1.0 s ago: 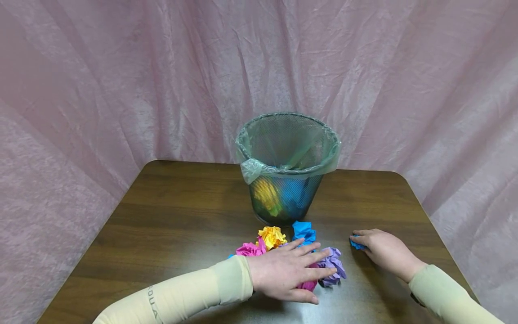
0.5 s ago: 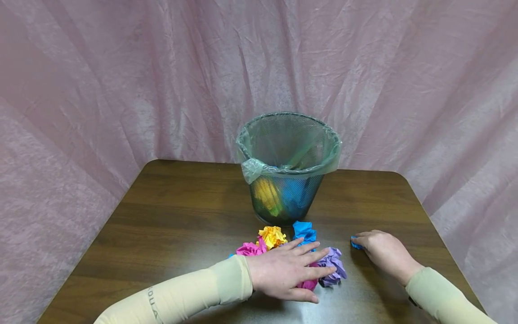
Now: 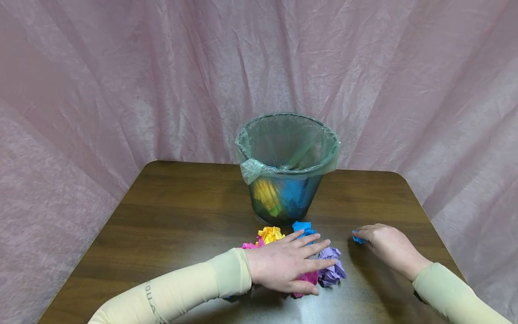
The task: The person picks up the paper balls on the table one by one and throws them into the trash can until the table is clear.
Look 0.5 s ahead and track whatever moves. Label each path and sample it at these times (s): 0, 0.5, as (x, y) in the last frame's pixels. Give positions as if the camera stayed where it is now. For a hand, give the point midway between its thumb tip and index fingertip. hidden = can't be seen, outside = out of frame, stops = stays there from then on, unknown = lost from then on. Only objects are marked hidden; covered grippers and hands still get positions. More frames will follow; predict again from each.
blue crumpled paper ball: (359, 238) (370, 219)
left hand: (325, 275) (329, 261)
right hand: (356, 237) (366, 221)

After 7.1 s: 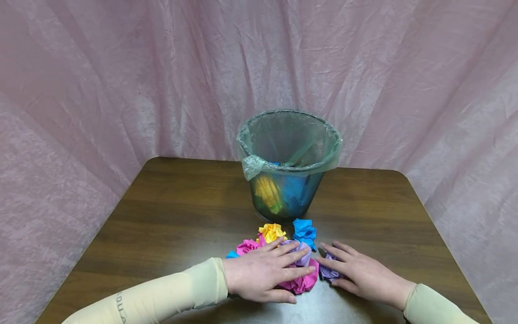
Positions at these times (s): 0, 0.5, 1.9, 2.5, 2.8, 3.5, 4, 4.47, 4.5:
purple crumpled paper ball: (329, 267) (332, 265) (355, 237) (362, 216) (366, 212) (372, 198) (373, 178) (362, 155) (360, 153)
right hand: (320, 271) (325, 265) (349, 237) (358, 219) (360, 216) (366, 199) (367, 179) (356, 156) (354, 155)

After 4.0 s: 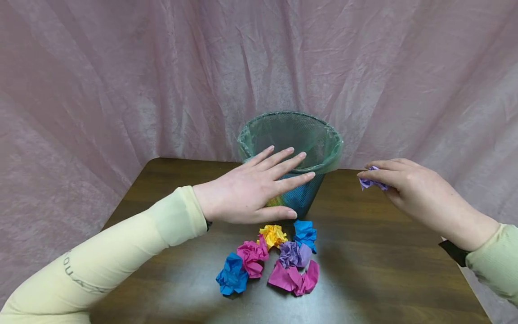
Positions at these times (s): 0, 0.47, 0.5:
purple crumpled paper ball: (373, 180) (363, 157) (360, 155)
left hand: (301, 194) (274, 165) (274, 165)
right hand: (368, 181) (356, 158) (355, 157)

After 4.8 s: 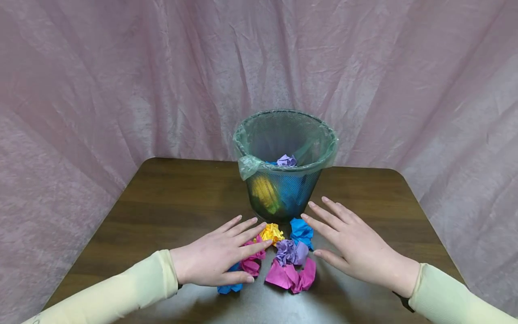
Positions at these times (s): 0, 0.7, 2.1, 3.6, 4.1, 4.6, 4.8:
blue crumpled paper ball: (230, 278) (231, 276) (222, 259) (209, 226) (205, 192) (210, 166) (217, 156)
left hand: (260, 261) (237, 284) (223, 265) (209, 226) (204, 196) (209, 169) (218, 159)
right hand: (305, 234) (285, 264) unknown

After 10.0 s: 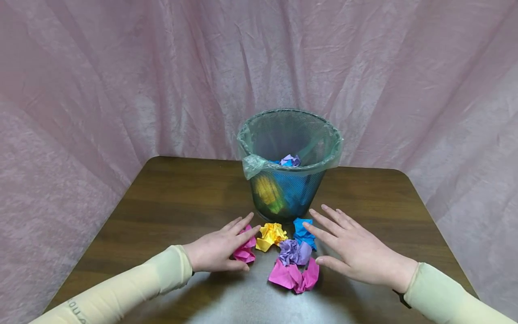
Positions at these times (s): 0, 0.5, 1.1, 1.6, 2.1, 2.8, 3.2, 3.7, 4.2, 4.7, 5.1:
pink crumpled paper ball: (245, 246) (244, 247) (240, 243) (237, 246) (236, 245) (232, 241) (227, 231) (222, 217) (233, 215) (243, 199) (247, 169)
left hand: (252, 247) (249, 248) (243, 246) (236, 248) (236, 247) (234, 244) (230, 233) (224, 220) (235, 222) (242, 208) (246, 180)
right hand: (307, 241) (300, 251) (295, 256) (292, 260) (288, 262) (287, 261) (277, 259) (269, 257) (276, 247) (297, 227) (312, 204)

